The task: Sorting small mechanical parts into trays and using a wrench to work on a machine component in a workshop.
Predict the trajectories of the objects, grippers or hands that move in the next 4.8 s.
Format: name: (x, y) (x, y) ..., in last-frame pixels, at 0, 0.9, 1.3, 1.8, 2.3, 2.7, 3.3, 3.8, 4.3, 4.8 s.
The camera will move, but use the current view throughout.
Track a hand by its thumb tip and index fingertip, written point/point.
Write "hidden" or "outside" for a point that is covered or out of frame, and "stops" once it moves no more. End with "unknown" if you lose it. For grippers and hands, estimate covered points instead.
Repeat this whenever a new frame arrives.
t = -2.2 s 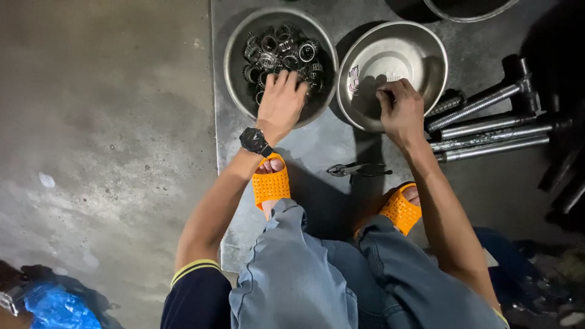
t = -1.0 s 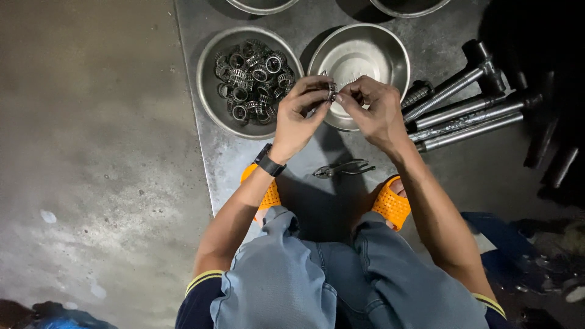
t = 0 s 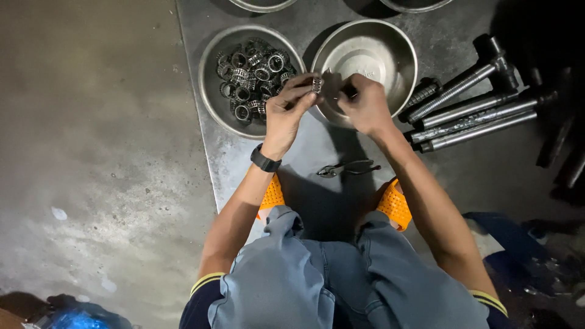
small metal bearing cage: (317, 85) (315, 80) (325, 82) (323, 80) (318, 80) (323, 76) (313, 71) (317, 74) (326, 80) (314, 72)
left hand: (315, 95)/(316, 89) (310, 88)/(313, 80) (324, 92)/(323, 83) (324, 91)/(322, 81) (319, 91)/(314, 82) (327, 87)/(324, 77) (315, 80)/(313, 74) (322, 81)/(321, 73) (331, 90)/(330, 81) (317, 80)/(314, 75)
right hand: (340, 92)/(344, 90) (336, 104)/(336, 95) (344, 84)/(341, 79) (339, 83)/(344, 78) (338, 96)/(342, 92) (341, 79)/(337, 78) (336, 97)/(341, 88) (345, 79)/(343, 75) (330, 82)/(338, 74) (321, 91)/(327, 81)

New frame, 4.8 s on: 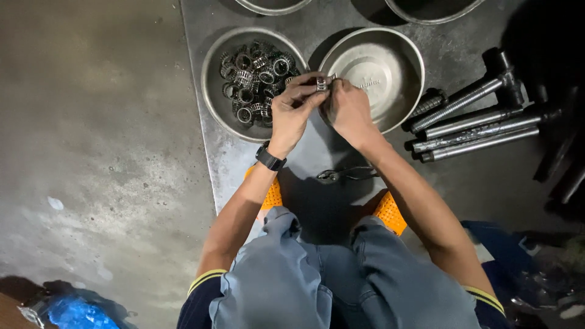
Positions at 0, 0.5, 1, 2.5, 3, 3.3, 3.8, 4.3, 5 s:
small metal bearing cage: (322, 84) (331, 95) (343, 109) (355, 104) (350, 102) (348, 99) (349, 103) (347, 100) (305, 97)
metal pliers: (341, 175) (341, 175) (341, 175) (371, 114) (365, 112) (364, 111) (364, 117) (362, 122) (326, 178)
left hand: (324, 93)/(321, 87) (335, 105)/(333, 97) (347, 119)/(346, 112) (350, 105)/(354, 109) (348, 104)/(350, 106) (344, 102)/(346, 106) (347, 100)/(344, 117) (349, 105)/(344, 118) (299, 105)/(309, 99)
right hand: (326, 100)/(333, 89) (344, 97)/(346, 87) (361, 131)/(361, 132) (366, 129)/(384, 142) (362, 121)/(371, 121) (360, 121)/(366, 121) (367, 132)/(374, 130) (365, 138)/(370, 122) (332, 99)/(338, 90)

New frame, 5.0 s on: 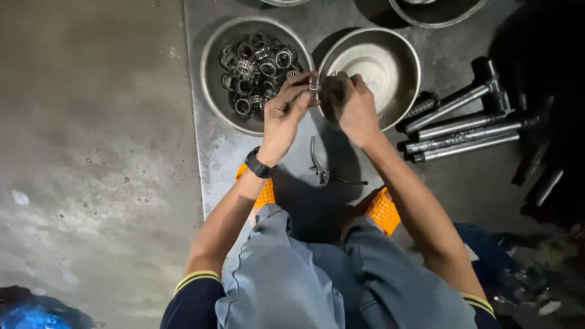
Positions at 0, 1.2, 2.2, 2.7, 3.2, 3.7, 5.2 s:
small metal bearing cage: (314, 85) (340, 88) (329, 82) (341, 86) (324, 77) (334, 79) (338, 86)
left hand: (307, 93)/(317, 88) (337, 99)/(342, 90) (330, 92)/(331, 84) (340, 97)/(340, 89) (325, 88)/(323, 80) (335, 87)/(334, 80) (340, 95)/(339, 85)
right hand: (333, 95)/(338, 86) (344, 95)/(351, 85) (348, 92)/(348, 83) (342, 93)/(350, 83) (332, 98)/(335, 91) (342, 88)/(344, 81) (345, 90)/(348, 80)

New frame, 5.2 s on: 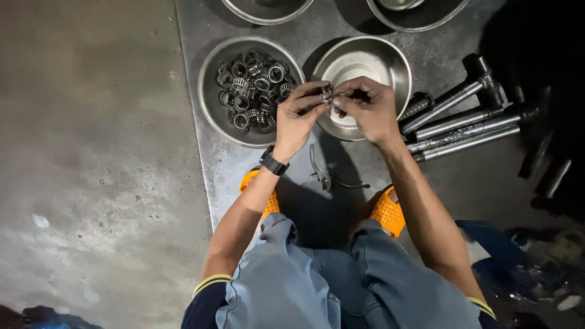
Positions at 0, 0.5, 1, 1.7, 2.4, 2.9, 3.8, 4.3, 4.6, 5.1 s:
small metal bearing cage: (327, 95) (338, 104) (319, 91) (339, 96) (340, 100) (342, 100) (336, 100) (337, 103) (312, 87) (310, 92)
metal pliers: (325, 178) (325, 178) (325, 178) (442, 125) (357, 108) (357, 113) (352, 113) (353, 118) (338, 177) (320, 184)
left hand: (330, 103)/(328, 94) (339, 116)/(340, 108) (324, 99)/(324, 94) (336, 100)/(340, 102) (336, 98)/(341, 104) (334, 100)/(342, 105) (335, 98)/(332, 113) (339, 99)/(333, 120) (316, 99)/(313, 96) (302, 98)/(311, 96)
right hand: (334, 98)/(337, 89) (334, 106)/(345, 99) (335, 172)/(332, 163) (422, 129)/(408, 119) (360, 123)/(369, 128) (358, 127)/(369, 133) (356, 128)/(362, 129) (356, 130)/(362, 130) (350, 183)/(340, 169) (352, 90)/(357, 80)

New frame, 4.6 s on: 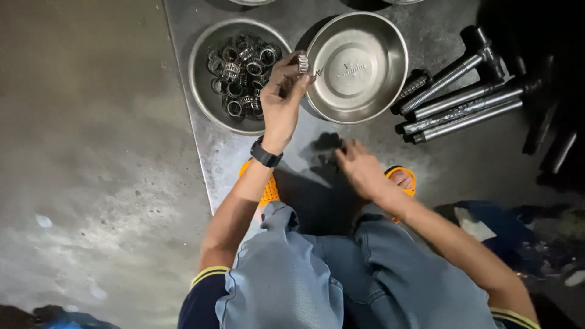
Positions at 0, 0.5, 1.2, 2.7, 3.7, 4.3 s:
small metal bearing cage: (303, 64) (301, 70) (317, 76) (316, 71) (309, 65) (315, 69)
metal pliers: (336, 160) (319, 169) stops
left hand: (307, 77)/(305, 74) (293, 77)/(303, 75) (314, 84)/(318, 73) (316, 81)/(317, 73) (313, 76)/(312, 68) (317, 80)/(316, 72)
right hand: (349, 166)/(338, 152) (346, 70)/(351, 59) (326, 79)/(331, 69) (318, 74)/(325, 68) (324, 72)/(326, 69) (316, 75)/(324, 70)

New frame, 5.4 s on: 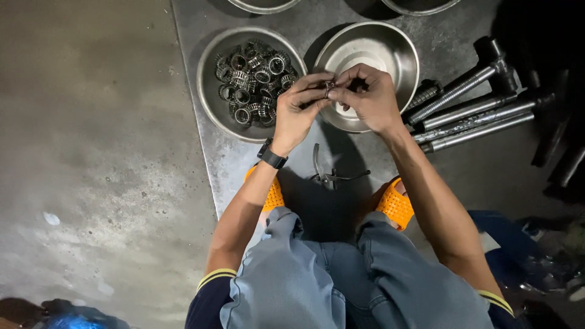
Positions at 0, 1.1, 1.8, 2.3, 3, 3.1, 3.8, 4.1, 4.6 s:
small metal bearing cage: (329, 89) (336, 91) (341, 92) (345, 96) (350, 98) (347, 97) (345, 97) stops
metal pliers: (325, 176) (325, 176) (332, 168) (358, 139) (360, 105) (360, 105) (356, 104) (354, 104) (351, 106)
left hand: (333, 96)/(333, 91) (340, 98)/(340, 92) (338, 97)/(347, 94) (343, 99)/(348, 99) (344, 97)/(349, 102) (342, 98)/(346, 104) (343, 96)/(345, 106) (344, 95)/(341, 110) (343, 92)/(338, 114)
right hand: (330, 91)/(339, 80) (349, 95)/(350, 89) (334, 189)/(323, 181) (359, 156)/(367, 152) (369, 127)/(376, 131) (369, 123)/(375, 129) (365, 122)/(372, 121) (363, 120)/(370, 121) (359, 119)/(364, 112)

